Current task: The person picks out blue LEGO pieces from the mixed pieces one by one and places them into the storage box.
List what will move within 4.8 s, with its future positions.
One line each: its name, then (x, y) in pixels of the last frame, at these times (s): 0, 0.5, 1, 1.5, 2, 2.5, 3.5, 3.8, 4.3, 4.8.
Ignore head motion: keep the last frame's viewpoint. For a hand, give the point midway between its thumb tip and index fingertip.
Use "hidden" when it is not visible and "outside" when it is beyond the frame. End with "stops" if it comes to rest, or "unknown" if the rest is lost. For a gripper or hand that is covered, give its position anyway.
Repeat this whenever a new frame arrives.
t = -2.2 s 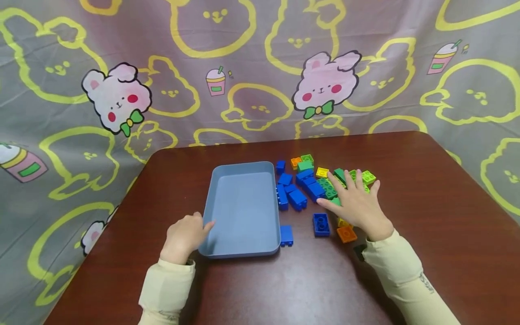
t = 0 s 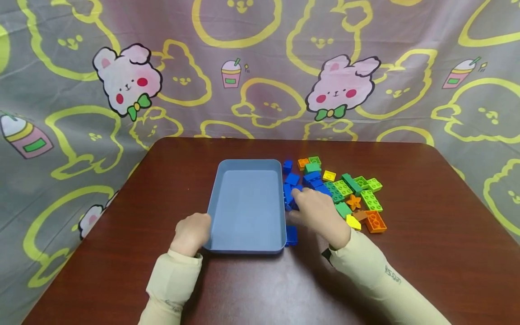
blue 2x3 LEGO brick: (279, 225) (251, 222) (239, 236) (238, 238) hidden hidden (245, 242) (249, 241) stops
right hand: (293, 212) (253, 223) (242, 236) (242, 237) (244, 235) (244, 238) (248, 234) (264, 222) (289, 217) (292, 234)

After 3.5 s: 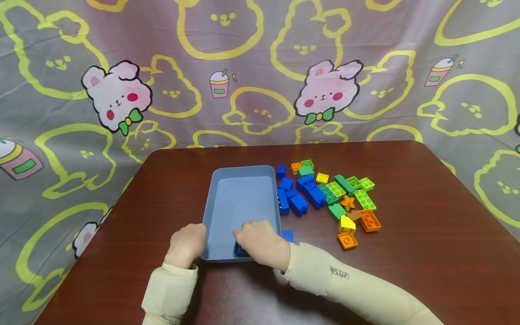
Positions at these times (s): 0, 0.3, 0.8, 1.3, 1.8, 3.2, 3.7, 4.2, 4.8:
blue square LEGO brick: (288, 237) (288, 237) (288, 237) (288, 237) (287, 239) (289, 241) (296, 232) (298, 221) (271, 212)
right hand: (244, 241) (259, 227) (284, 221) (288, 237) (286, 240) (293, 243) (297, 232) (296, 221) (270, 209)

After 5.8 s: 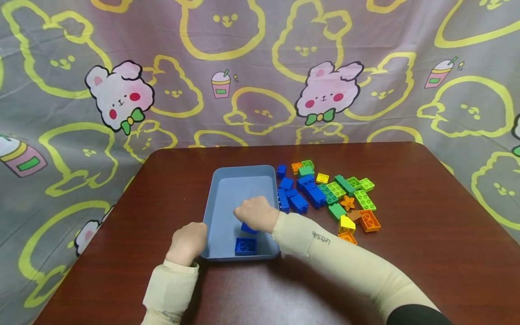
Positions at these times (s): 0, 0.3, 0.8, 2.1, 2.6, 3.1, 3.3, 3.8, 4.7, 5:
blue square LEGO brick: (318, 197) (318, 197) (318, 197) (318, 197) (318, 197) (318, 197) (316, 197) (316, 198) (308, 189) (298, 185)
right hand: (242, 222) (240, 225) (241, 226) (287, 192) (313, 192) (318, 202) (317, 202) (316, 202) (311, 196) (301, 191)

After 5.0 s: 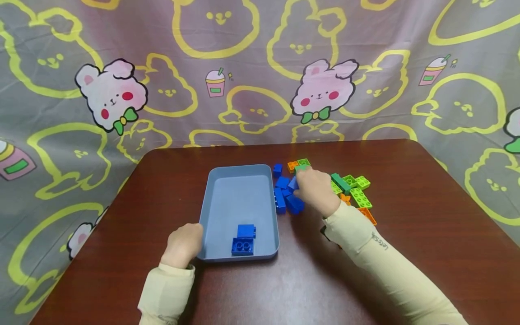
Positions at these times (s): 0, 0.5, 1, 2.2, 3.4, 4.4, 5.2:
blue square LEGO brick: (294, 184) (274, 186) (249, 205) (241, 217) (242, 220) (245, 217) (245, 217)
right hand: (297, 190) (276, 188) (252, 205) (242, 215) (242, 219) (258, 200) (287, 200)

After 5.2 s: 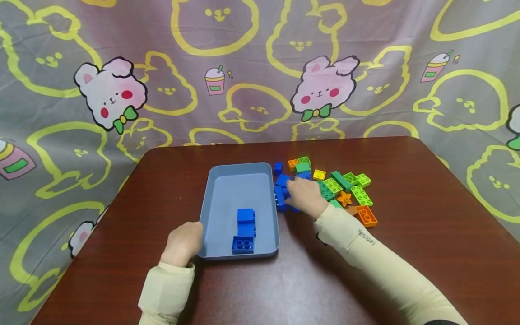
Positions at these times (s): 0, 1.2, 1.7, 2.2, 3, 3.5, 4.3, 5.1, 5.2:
blue square LEGO brick: (294, 206) (297, 203) (288, 191) (273, 184) (254, 188) (246, 194) (244, 201) stops
right hand: (288, 198) (295, 202) (289, 192) (273, 183) (253, 188) (246, 196) (242, 201) stops

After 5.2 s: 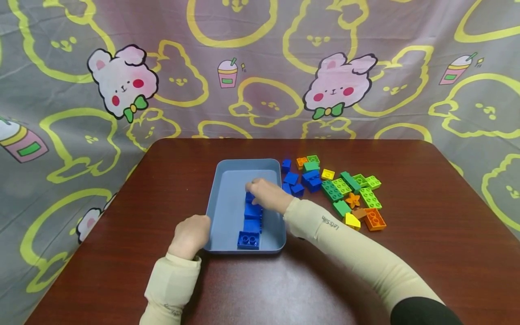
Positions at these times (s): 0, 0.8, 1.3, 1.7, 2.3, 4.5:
small blue LEGO brick: (297, 190) (297, 190) (297, 190) (297, 190) (297, 190) (290, 178)
right hand: (247, 198) (247, 201) (258, 191) (274, 186) (290, 187) (293, 178)

